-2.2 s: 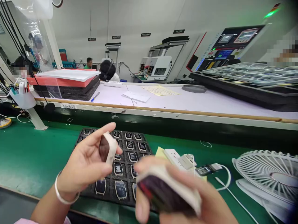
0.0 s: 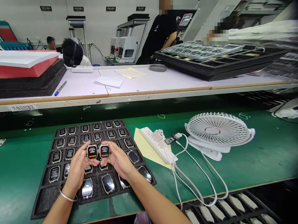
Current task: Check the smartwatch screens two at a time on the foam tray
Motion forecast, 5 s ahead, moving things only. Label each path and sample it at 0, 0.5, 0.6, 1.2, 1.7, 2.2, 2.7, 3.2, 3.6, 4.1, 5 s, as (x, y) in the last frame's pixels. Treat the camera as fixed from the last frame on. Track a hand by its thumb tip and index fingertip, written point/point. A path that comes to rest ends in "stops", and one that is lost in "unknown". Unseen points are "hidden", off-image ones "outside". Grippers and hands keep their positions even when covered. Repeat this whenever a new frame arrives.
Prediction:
silver smartwatch: (92, 151) (93, 152) (93, 151) (91, 151) (95, 153) (94, 153) (89, 140) (73, 65) (59, 20) outside (91, 147)
silver smartwatch: (104, 151) (104, 150) (103, 150) (103, 151) (105, 151) (105, 152) (102, 138) (101, 59) (99, 13) hidden (102, 145)
left hand: (86, 148)/(89, 141) (95, 156)/(92, 143) (95, 157)/(92, 143) (97, 156)/(91, 143) (95, 156)/(94, 145) (93, 155)/(94, 146) (89, 145)/(88, 130) (86, 84)/(69, 38) (79, 44)/outside unknown
right hand: (109, 143)/(102, 144) (105, 156)/(102, 143) (104, 156)/(102, 143) (103, 157)/(100, 143) (102, 154)/(102, 145) (102, 157)/(102, 146) (105, 133)/(99, 130) (102, 58)/(95, 41) (100, 44)/outside unknown

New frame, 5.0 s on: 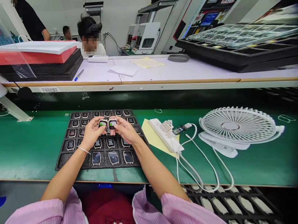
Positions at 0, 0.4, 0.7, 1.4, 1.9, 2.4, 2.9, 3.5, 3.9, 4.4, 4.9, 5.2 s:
left hand: (108, 126)/(103, 118) (107, 127)/(104, 120) (107, 127)/(105, 121) (104, 129)/(101, 121) (105, 131)/(101, 120) (105, 132)/(102, 121) (106, 132)/(103, 121) (106, 132)/(103, 121) (107, 132)/(103, 121) stops
right hand: (113, 126)/(110, 119) (112, 127)/(111, 120) (112, 128)/(111, 122) (112, 132)/(111, 120) (112, 131)/(112, 121) (112, 133)/(111, 121) (112, 132)/(111, 122) (112, 132)/(110, 121) (112, 132)/(110, 122) (112, 133)/(110, 121) (112, 129)/(111, 123) (113, 132)/(111, 123)

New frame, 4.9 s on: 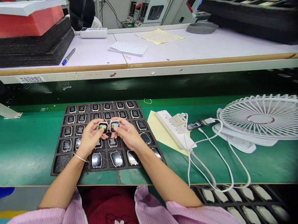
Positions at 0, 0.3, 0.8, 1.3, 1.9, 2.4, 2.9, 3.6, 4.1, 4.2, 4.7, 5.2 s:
right hand: (113, 128)/(112, 120) (114, 131)/(112, 120) (113, 126)/(110, 121) (113, 128)/(110, 119) (114, 123)/(111, 121) (112, 128)/(112, 120) (114, 123)/(111, 121) (112, 131)/(112, 118) (114, 129)/(112, 119) (114, 125)/(112, 121) (112, 129)/(112, 119) (115, 122)/(114, 122)

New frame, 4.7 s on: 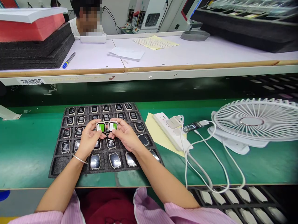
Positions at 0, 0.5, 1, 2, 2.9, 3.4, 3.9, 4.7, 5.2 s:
silver smartwatch: (101, 128) (102, 131) (101, 126) (102, 127) (99, 129) (95, 127) (64, 165) (63, 153) (63, 153)
silver smartwatch: (113, 126) (115, 129) (115, 126) (117, 126) (116, 126) (112, 126) (79, 165) (78, 155) (78, 155)
left hand: (104, 130)/(100, 121) (102, 127)/(101, 124) (102, 132)/(100, 120) (102, 133)/(101, 120) (102, 126)/(99, 124) (100, 135)/(93, 123) (60, 170)/(62, 158) (99, 164)/(97, 159) (108, 184)/(106, 180)
right hand: (110, 131)/(111, 121) (113, 124)/(112, 123) (112, 132)/(113, 120) (112, 126)/(114, 122) (116, 122)/(114, 119) (108, 135)/(111, 119) (75, 175)/(74, 159) (113, 160)/(116, 157) unknown

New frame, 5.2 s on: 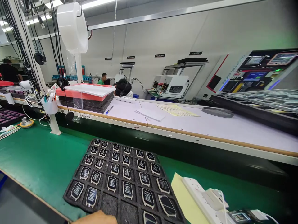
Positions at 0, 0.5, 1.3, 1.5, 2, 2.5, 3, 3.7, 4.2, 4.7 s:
silver smartwatch: (113, 205) (114, 205) (122, 162) (123, 161) (121, 161) (123, 162) stops
left hand: outside (118, 217)/(113, 203) (126, 165)/(126, 156) (127, 165)/(126, 155) (125, 165)/(125, 156) (125, 166)/(125, 158) (126, 164)/(124, 157) stops

